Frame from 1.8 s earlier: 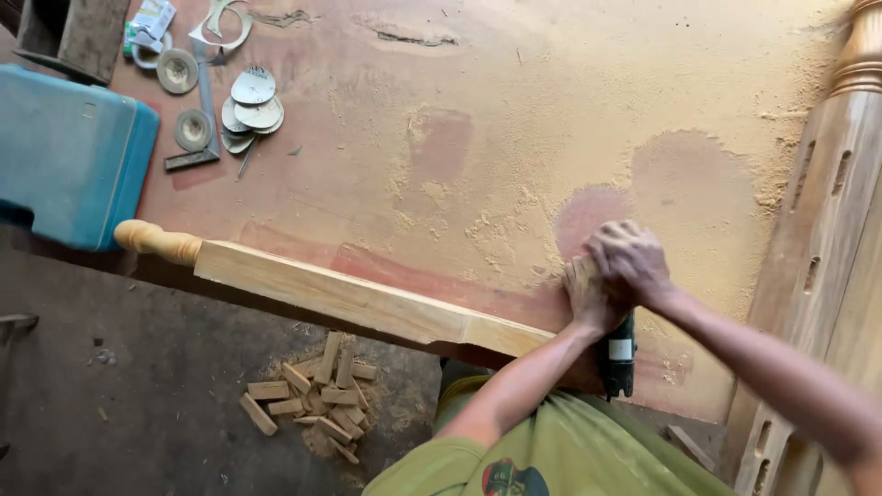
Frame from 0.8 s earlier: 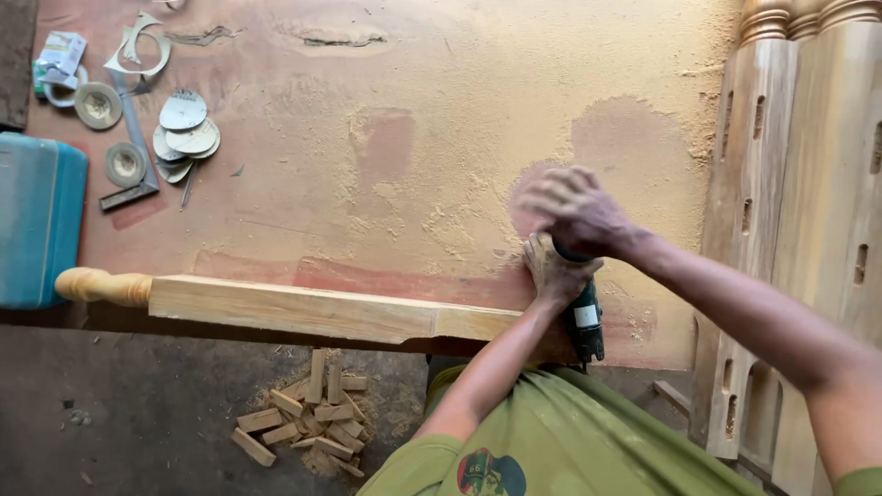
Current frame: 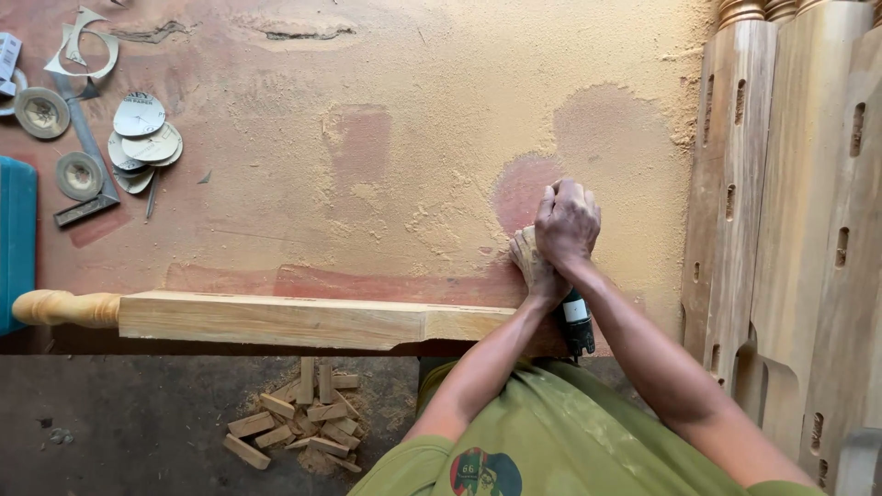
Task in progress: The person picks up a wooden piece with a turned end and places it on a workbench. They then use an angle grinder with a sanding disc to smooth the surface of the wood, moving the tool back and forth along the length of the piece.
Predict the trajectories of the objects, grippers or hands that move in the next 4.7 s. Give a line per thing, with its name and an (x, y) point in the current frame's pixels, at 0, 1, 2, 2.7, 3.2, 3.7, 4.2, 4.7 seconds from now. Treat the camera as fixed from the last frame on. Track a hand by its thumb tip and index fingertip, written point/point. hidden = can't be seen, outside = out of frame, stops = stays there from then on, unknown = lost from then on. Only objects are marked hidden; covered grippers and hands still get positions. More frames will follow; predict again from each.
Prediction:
teal angle grinder with sanding disc: (572, 292) (565, 256) (578, 429) (583, 462) (574, 436) (538, 414) (520, 423) (544, 424)
left hand: (587, 235)/(558, 214) (319, 451)/(339, 447) outside outside/(531, 481) (526, 487)/(537, 461) (506, 430)/(517, 422) (477, 444)/(492, 435) (471, 488)/(480, 471)
right hand: (550, 188)/(552, 196) (536, 287)/(583, 284) (544, 432)/(562, 421) (579, 489)/(564, 431) (569, 433)/(553, 415) (543, 382)/(526, 384) (506, 426)/(497, 409) (532, 410)/(531, 403)

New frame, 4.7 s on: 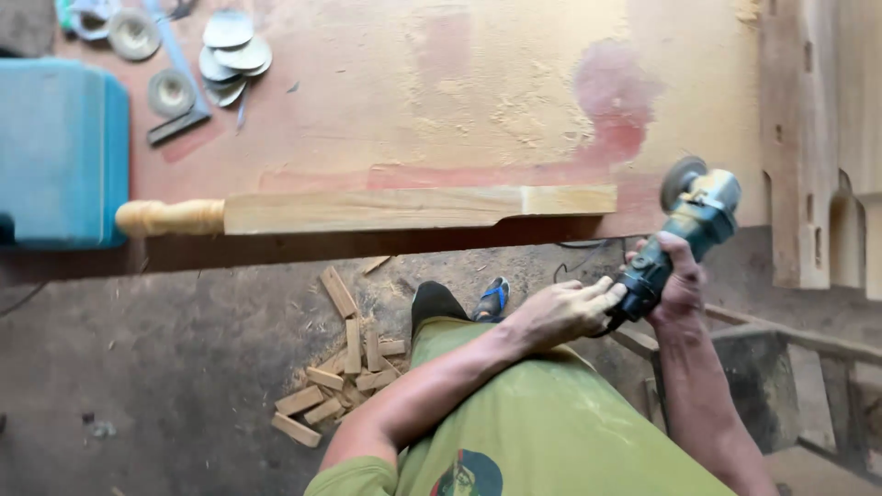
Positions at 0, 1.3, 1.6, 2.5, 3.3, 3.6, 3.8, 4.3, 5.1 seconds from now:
teal angle grinder with sanding disc: (678, 242) (581, 234) (579, 233) (581, 237) (615, 244) (629, 239) (603, 230) (574, 223) (580, 225)
left hand: (607, 321)/(616, 301) (443, 172)/(427, 180) stops
right hand: (660, 238)/(652, 241) (555, 248)/(569, 233) (551, 248)/(565, 233) (553, 250)/(575, 238) (588, 253)/(611, 246) (596, 246)/(619, 238) (576, 239)/(592, 230) (554, 232)/(567, 226) (558, 233)/(577, 230)

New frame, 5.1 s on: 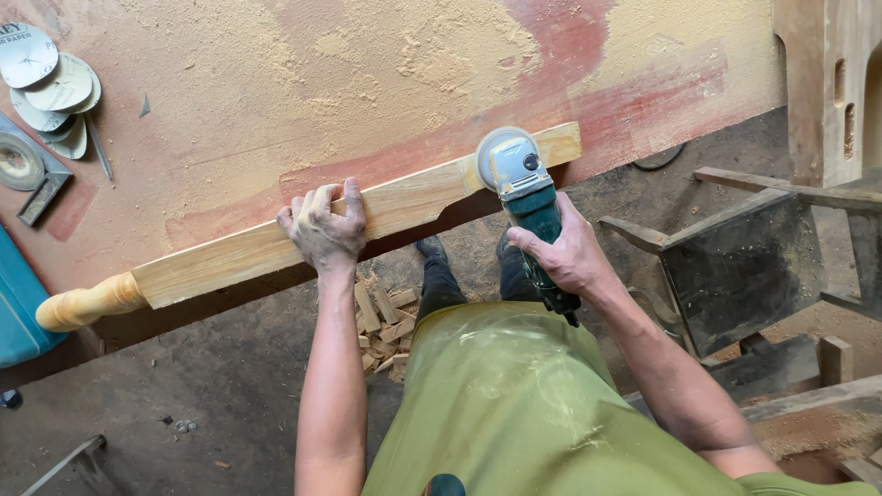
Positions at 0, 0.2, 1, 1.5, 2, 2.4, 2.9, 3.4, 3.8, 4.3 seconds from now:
teal angle grinder with sanding disc: (532, 209) (538, 207) (578, 202) (606, 199) (587, 210) (557, 219) (559, 214) (592, 205) (600, 205) (525, 206)
right hand: (506, 230)/(531, 211) (514, 227)/(538, 209) (550, 215)/(575, 200) (581, 206)/(605, 195) (566, 220)/(588, 207) (535, 235)/(558, 217) (539, 230)/(561, 211) (572, 213)/(592, 202) (571, 213)/(595, 197) (505, 224)/(524, 208)

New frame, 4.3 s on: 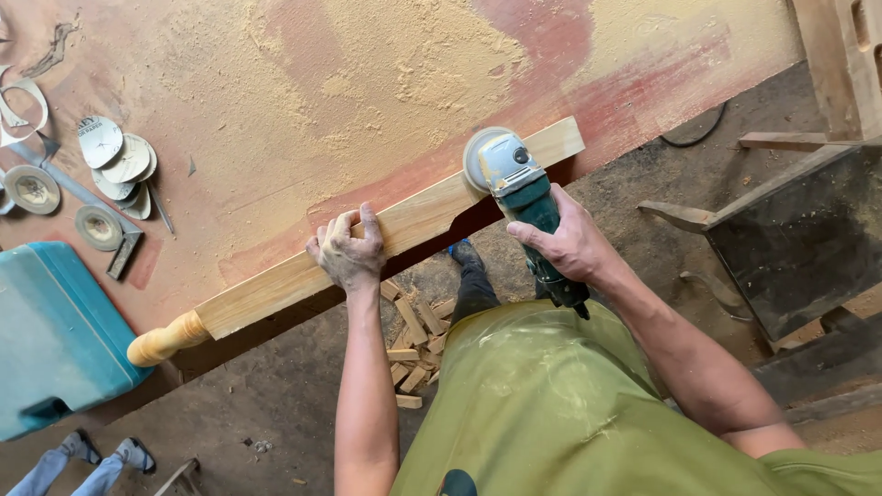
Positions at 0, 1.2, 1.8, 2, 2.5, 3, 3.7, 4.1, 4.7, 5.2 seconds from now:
right hand: (507, 226)/(527, 208) (518, 217)/(543, 196) (505, 225)/(526, 209) (501, 224)/(523, 207) (502, 220)/(524, 200) (511, 222)/(533, 203) (504, 232)/(524, 210) (512, 230)/(535, 207) (509, 234)/(528, 213) (507, 241)/(526, 220)

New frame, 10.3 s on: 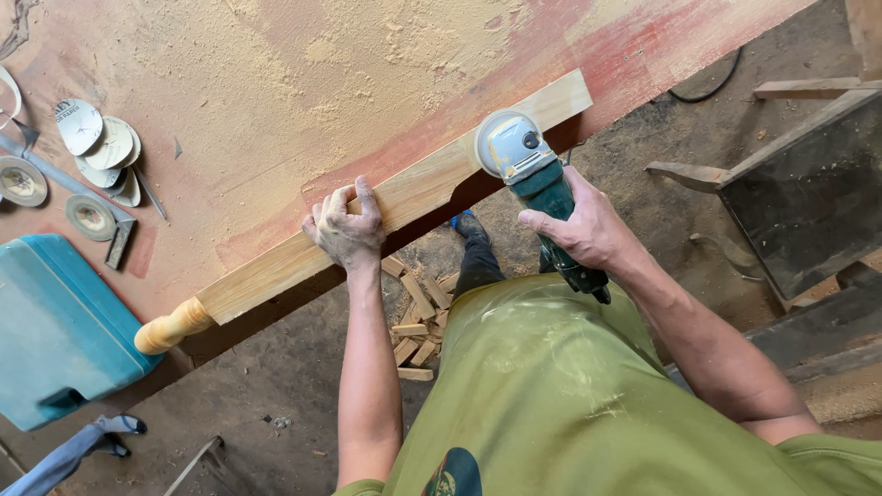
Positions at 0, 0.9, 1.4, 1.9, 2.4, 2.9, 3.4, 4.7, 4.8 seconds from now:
teal angle grinder with sanding disc: (539, 187) (568, 180) (603, 166) (638, 153) (545, 177) (527, 174) (532, 167) (612, 138) (619, 137)
right hand: (520, 213)/(542, 187) (548, 203)/(572, 178) (577, 186)/(605, 164) (610, 170)/(640, 154) (528, 202)/(547, 177) (513, 200)/(530, 175) (516, 194)/(537, 166) (588, 160)/(616, 145) (593, 157)/(623, 143)

